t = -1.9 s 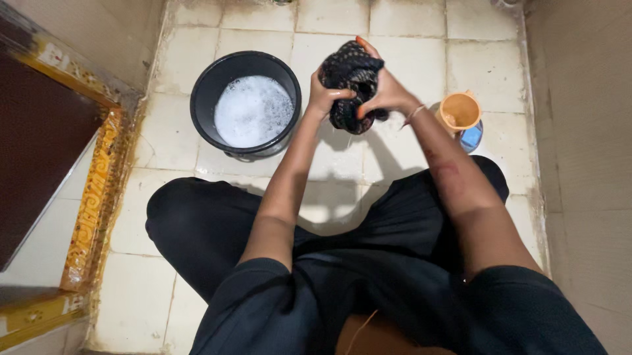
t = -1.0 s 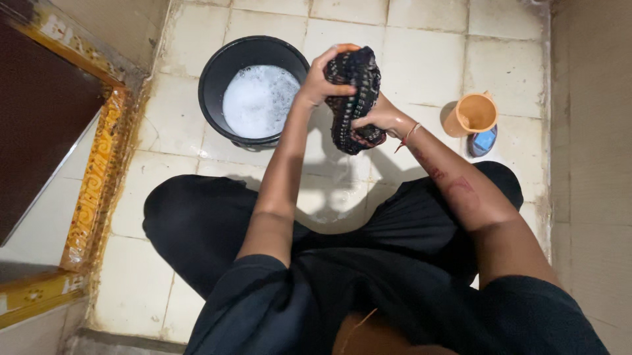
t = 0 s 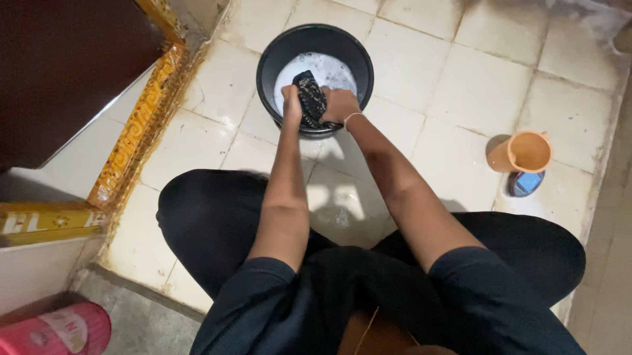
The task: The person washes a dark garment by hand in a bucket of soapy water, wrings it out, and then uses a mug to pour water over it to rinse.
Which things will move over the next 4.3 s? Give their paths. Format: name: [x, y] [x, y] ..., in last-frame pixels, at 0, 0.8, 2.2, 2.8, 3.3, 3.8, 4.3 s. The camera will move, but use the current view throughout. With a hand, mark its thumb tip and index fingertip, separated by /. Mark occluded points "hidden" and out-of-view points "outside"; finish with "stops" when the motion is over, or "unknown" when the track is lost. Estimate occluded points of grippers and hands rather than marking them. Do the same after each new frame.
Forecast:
dark patterned garment: [310, 99] [330, 106] [328, 106] [331, 97] [334, 108] [334, 86] [332, 115]
left hand: [293, 75]/[295, 75] [319, 91]/[306, 99] [300, 82]/[297, 99] [327, 83]/[329, 79] [345, 128]/[340, 118] [328, 88]/[328, 73] [338, 120]/[334, 110]
right hand: [323, 122]/[324, 91] [339, 125]/[334, 109] [334, 82]/[346, 96] [331, 98]/[335, 98] [332, 118]/[333, 91] [342, 75]/[337, 65] [339, 119]/[336, 108]

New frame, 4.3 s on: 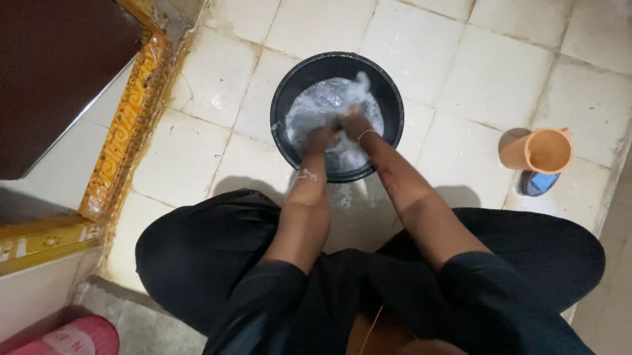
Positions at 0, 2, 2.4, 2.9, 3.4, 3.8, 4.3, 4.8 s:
dark patterned garment: [336, 128] [343, 83] [327, 137] [352, 118] [345, 136] [342, 139] [340, 161] [341, 140]
left hand: [343, 134]/[338, 121] [174, 193]/[185, 153] [315, 129]/[318, 73] [334, 131]/[325, 126] [320, 124]/[321, 110] [314, 119]/[315, 104] [335, 135]/[334, 127] [307, 111]/[316, 106]

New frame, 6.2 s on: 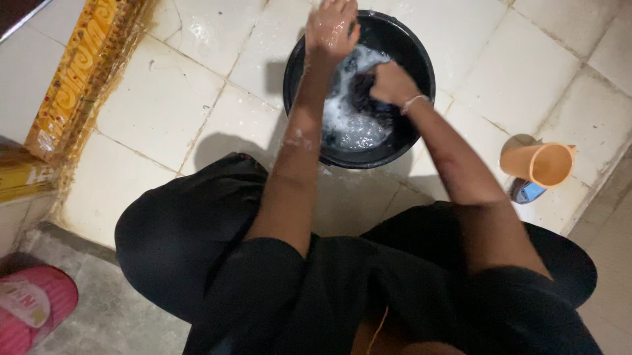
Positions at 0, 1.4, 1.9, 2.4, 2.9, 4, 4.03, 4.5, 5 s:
dark patterned garment: [367, 94] [367, 80] [358, 124] [358, 75] [354, 89] [346, 82] [346, 82] [368, 98] [455, 94]
left hand: [352, 32]/[347, 11] [335, 27]/[329, 22] [334, 29]/[321, 4] [335, 26]/[327, 4] [338, 27]/[325, 5] [332, 11]/outside [332, 10]/outside [339, 20]/outside [369, 14]/outside
right hand: [377, 89]/[369, 75] [399, 91]/[384, 71] [342, 110]/[347, 53] [368, 77]/[361, 56] [342, 106]/[344, 77] [363, 84]/[350, 78] [361, 88]/[346, 81] [394, 86]/[375, 88] [544, 18]/[577, 3]

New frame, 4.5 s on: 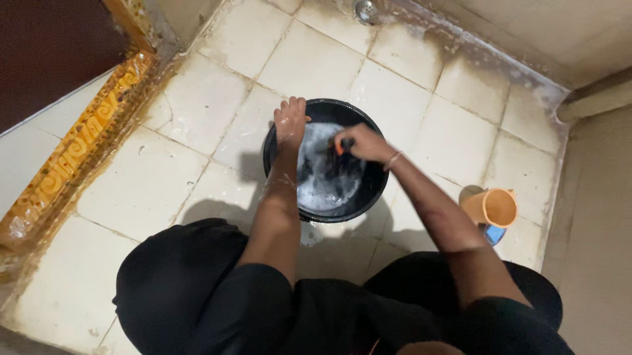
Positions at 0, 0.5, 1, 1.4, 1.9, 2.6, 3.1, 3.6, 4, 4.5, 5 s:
dark patterned garment: [338, 161] [383, 123] [383, 116] [398, 116] [451, 87] [471, 122] [452, 134] [421, 146] [380, 146] [399, 187] [380, 183]
black plastic bucket: [326, 161] [326, 161] [326, 161] [326, 161] [326, 161] [309, 157] [233, 130] [225, 138] stops
left hand: [309, 117]/[299, 104] [329, 109]/[311, 89] [412, 93]/[407, 68] [405, 56]/[405, 48] [370, 64]/[402, 65] [369, 180]/[369, 177] [305, 160]/[305, 150] [437, 160]/[410, 83] [371, 127]/[376, 115] [391, 147]/[397, 105] [411, 152]/[406, 129]
right hand: [355, 151]/[341, 153] [411, 79]/[418, 69] [412, 54]/[416, 45] [365, 160]/[375, 111] [494, 95]/[497, 88] [517, 91]/[513, 88] [477, 116]/[482, 98] [419, 152]/[456, 87] [373, 200]/[417, 114] [392, 193]/[393, 169] [365, 177]/[372, 158]

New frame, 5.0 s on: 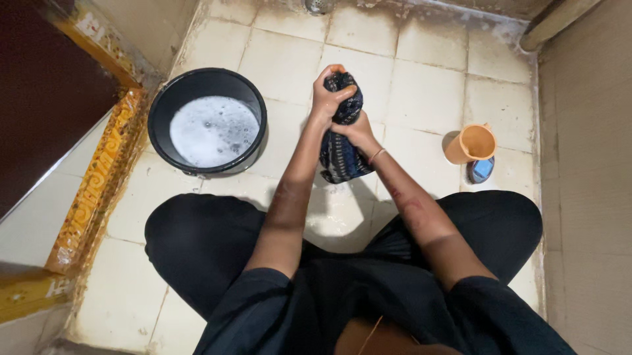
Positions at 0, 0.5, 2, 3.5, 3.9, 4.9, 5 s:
dark patterned garment: [344, 128] [342, 115] [339, 116] [339, 121] [341, 121] [334, 106] [330, 107]
left hand: [358, 92]/[349, 74] [347, 82]/[332, 74] [338, 78]/[325, 71] [356, 79]/[351, 70] [351, 79]/[346, 73] [341, 80]/[341, 78] [325, 78]/[337, 76]
right hand: [330, 127]/[334, 112] [327, 115]/[350, 101] [324, 121]/[339, 109] [336, 117]/[334, 106] [339, 118]/[340, 102] [334, 121]/[357, 82] [350, 122]/[359, 84]

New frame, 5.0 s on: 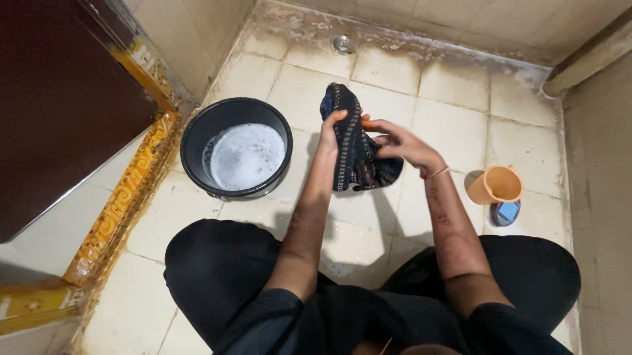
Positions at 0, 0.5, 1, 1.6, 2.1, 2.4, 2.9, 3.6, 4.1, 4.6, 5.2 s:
dark patterned garment: [353, 140] [359, 144] [370, 137] [341, 136] [349, 150] [343, 143] [354, 135] [343, 128] [353, 136] [375, 124] [370, 117]
left hand: [349, 113]/[361, 112] [355, 118]/[370, 116] [381, 128]/[355, 96] [331, 116]/[340, 107] [328, 130]/[347, 94] [339, 123]/[351, 115] [360, 126]/[351, 107] [347, 115]/[349, 110] [351, 123]/[366, 121] [383, 133]/[365, 96] [383, 123]/[359, 99]
right hand: [373, 156]/[382, 120] [375, 158]/[359, 144] [354, 159]/[362, 148] [353, 172]/[361, 129] [370, 160]/[356, 156] [344, 171]/[342, 156] [344, 160]/[354, 145] [352, 154]/[366, 124] [378, 151]/[354, 160] [353, 164]/[351, 154] [356, 152]/[366, 142]

